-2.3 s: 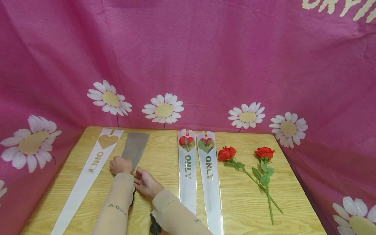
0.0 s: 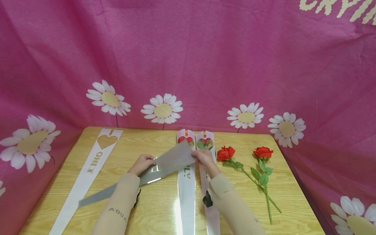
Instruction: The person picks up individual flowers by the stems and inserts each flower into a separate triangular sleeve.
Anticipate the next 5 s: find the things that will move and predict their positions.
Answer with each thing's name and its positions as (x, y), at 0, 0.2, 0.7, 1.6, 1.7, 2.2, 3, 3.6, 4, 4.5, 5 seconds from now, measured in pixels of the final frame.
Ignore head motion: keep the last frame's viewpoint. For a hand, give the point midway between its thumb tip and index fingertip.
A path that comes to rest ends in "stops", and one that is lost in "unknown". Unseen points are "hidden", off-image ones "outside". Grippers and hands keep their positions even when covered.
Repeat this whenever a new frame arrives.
left hand: (160, 160) (163, 161) (165, 159) (187, 153) (186, 153) (186, 154) (184, 153) (181, 154) (178, 157) stops
right hand: (194, 152) (196, 155) (197, 157) (189, 159) (188, 159) (186, 161) (184, 161) (191, 157) (193, 158) (195, 159) (205, 149)

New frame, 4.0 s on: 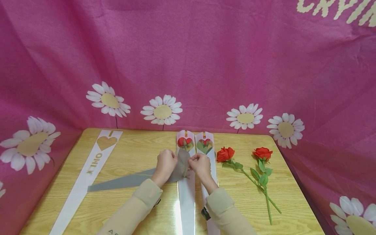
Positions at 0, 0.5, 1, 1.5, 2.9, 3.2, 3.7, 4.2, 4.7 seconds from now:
red rose with green stem: (264, 179) (264, 179) (264, 179) (264, 179) (258, 175) stops
right hand: (192, 159) (195, 160) (204, 150) (247, 142) (265, 164) (264, 166) (264, 165) (262, 161) (258, 159)

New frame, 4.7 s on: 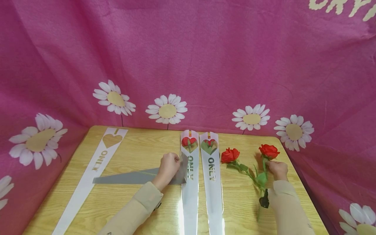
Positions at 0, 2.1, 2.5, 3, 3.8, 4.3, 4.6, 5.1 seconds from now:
gray translucent triangular sleeve: (147, 176) (150, 175) (150, 175) (151, 175) (156, 174) stops
red rose with green stem: (263, 176) hidden (221, 144) (209, 144) (204, 151) (203, 154) stops
left hand: (182, 160) (187, 161) (187, 162) (190, 161) (194, 156) (195, 153) (195, 152) (196, 150)

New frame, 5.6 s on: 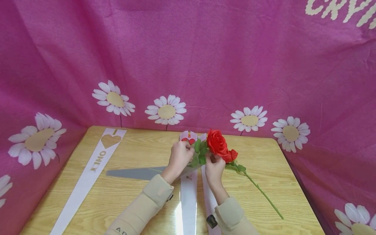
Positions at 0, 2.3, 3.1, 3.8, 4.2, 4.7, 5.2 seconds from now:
gray translucent triangular sleeve: (157, 171) (158, 166) (178, 164) (182, 161) stops
red rose with green stem: (199, 155) (195, 160) (195, 148) (191, 143) (190, 144) (190, 145) (187, 147)
left hand: (195, 148) (197, 144) (192, 132) (186, 128) stops
right hand: (208, 151) (206, 153) (212, 138) (208, 130) (207, 131) (205, 126) (197, 132)

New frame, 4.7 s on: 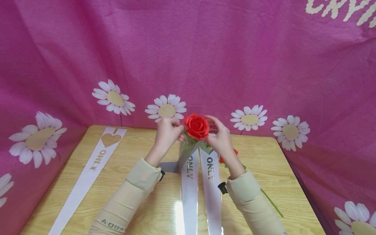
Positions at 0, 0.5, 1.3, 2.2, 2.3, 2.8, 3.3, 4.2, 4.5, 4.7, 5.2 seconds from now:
gray translucent triangular sleeve: (182, 160) (180, 161) (170, 161) (175, 165) (175, 164) (172, 159) (176, 159) (173, 161) (169, 160) (167, 162) (168, 167)
red rose with green stem: (190, 144) (187, 146) (182, 147) (183, 153) (182, 152) (181, 150) (182, 152) (182, 154) (179, 153) stops
left hand: (186, 127) (186, 127) (189, 126) (193, 130) (193, 130) (192, 129) (195, 131) (193, 136) (188, 142) (186, 143) (179, 141)
right hand: (205, 125) (197, 131) (191, 139) (193, 145) unknown

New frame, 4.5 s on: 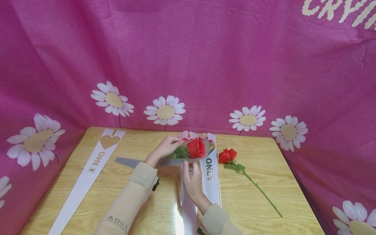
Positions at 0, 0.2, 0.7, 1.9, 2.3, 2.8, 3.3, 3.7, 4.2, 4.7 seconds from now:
gray translucent triangular sleeve: (167, 159) (166, 162) (166, 166) (165, 173) (166, 176) stops
red rose with green stem: (178, 153) (177, 154) (176, 154) (167, 153) stops
left hand: (187, 142) (184, 144) (178, 141) (165, 143) (164, 147) (165, 149) (163, 151) (144, 154) (109, 162) (89, 173)
right hand: (188, 161) (189, 161) (194, 150) (177, 141) (176, 143) (173, 144) (172, 146) (155, 156) (132, 173) (118, 181)

